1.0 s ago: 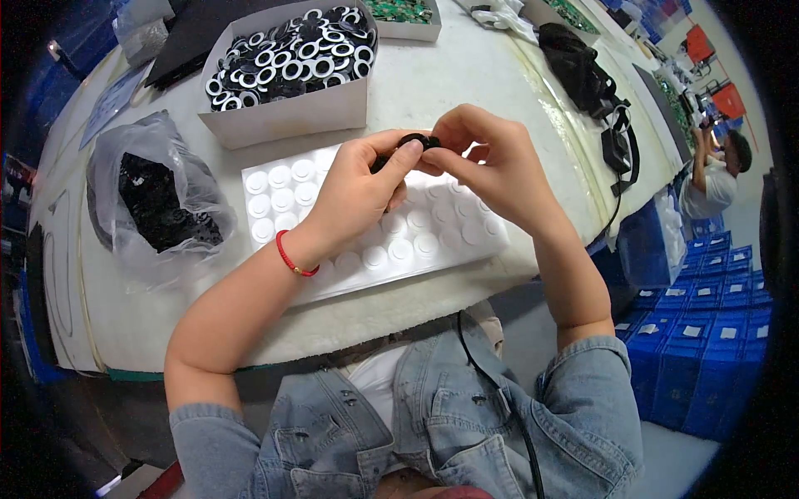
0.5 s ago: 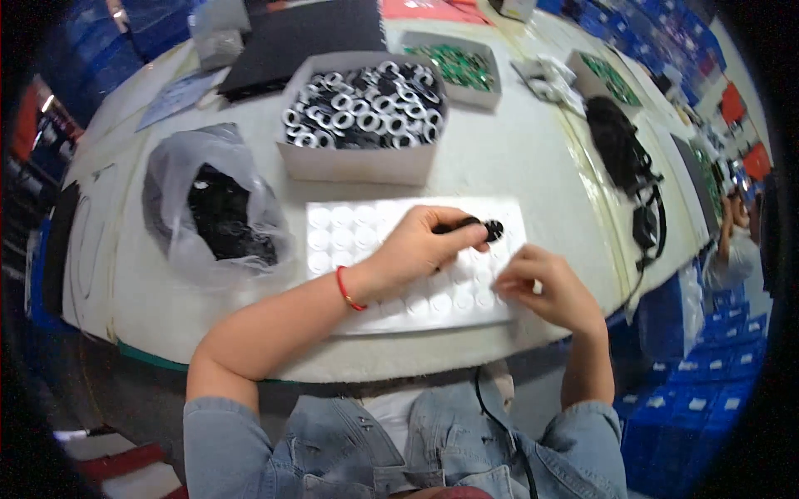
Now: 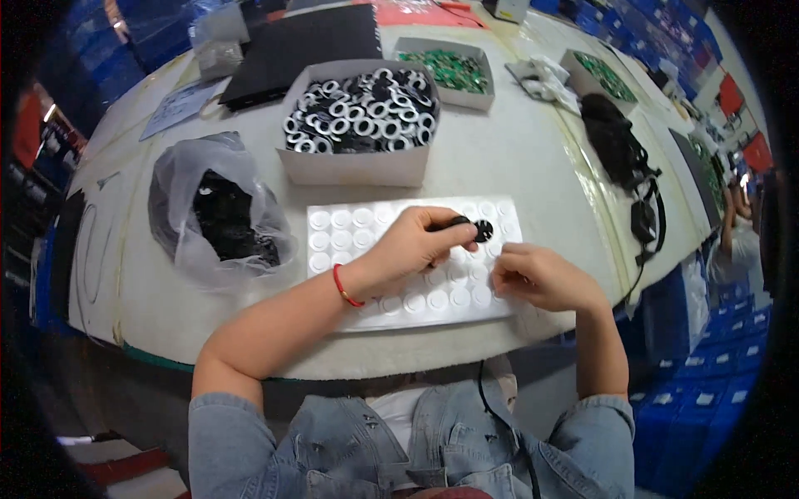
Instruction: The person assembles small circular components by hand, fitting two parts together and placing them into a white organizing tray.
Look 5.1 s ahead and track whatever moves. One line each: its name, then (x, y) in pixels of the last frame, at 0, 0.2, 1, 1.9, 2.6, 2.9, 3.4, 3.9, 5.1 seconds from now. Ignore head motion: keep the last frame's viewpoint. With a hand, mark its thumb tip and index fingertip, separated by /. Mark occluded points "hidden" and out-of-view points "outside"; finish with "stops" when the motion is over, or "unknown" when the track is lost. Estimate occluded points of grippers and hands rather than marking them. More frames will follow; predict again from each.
black plastic part with round end: (482, 231) (481, 233) (477, 229) (473, 227) (391, 72) hidden hidden hidden hidden
bunch of black plastic parts: (449, 225) (450, 225) (448, 223) (442, 222) (319, 124) (284, 115) (306, 121) (300, 122) (351, 156)
white adhesive ring: hidden (519, 285) (479, 229) (474, 227) (391, 72) hidden hidden hidden hidden
left hand: (473, 230)/(475, 240) (472, 231)/(475, 240) (467, 219)/(477, 239) (471, 222)/(475, 235) (328, 84)/(361, 86) (283, 68)/(313, 58) (300, 73)/(331, 83) (296, 66)/(331, 73) (370, 129)/(402, 127)
right hand: (505, 289)/(506, 283) (529, 286)/(531, 283) (488, 225)/(492, 219) (481, 229)/(481, 218) (411, 62)/(419, 46) (478, 196)/(479, 187) (500, 215)/(496, 194) (504, 211)/(503, 193) (458, 155)/(454, 150)

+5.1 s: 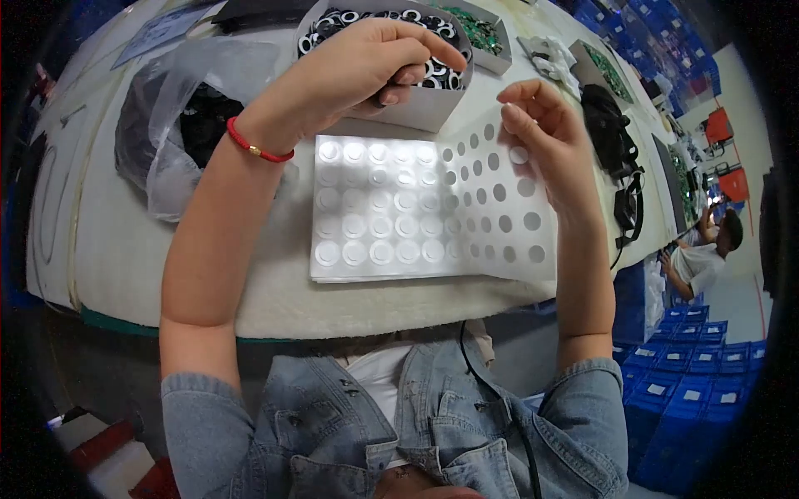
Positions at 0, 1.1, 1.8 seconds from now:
bunch of black plastic parts: (393, 81) (330, 53) (159, 18)
translucent backing sheet with round dots: (459, 207) (429, 143) (395, 92)
left hand: (427, 56)/(455, 64) (396, 54)/(382, 68) unknown
right hand: (507, 106)/(500, 100) (446, 186)/(442, 152) (438, 191)/(425, 152)

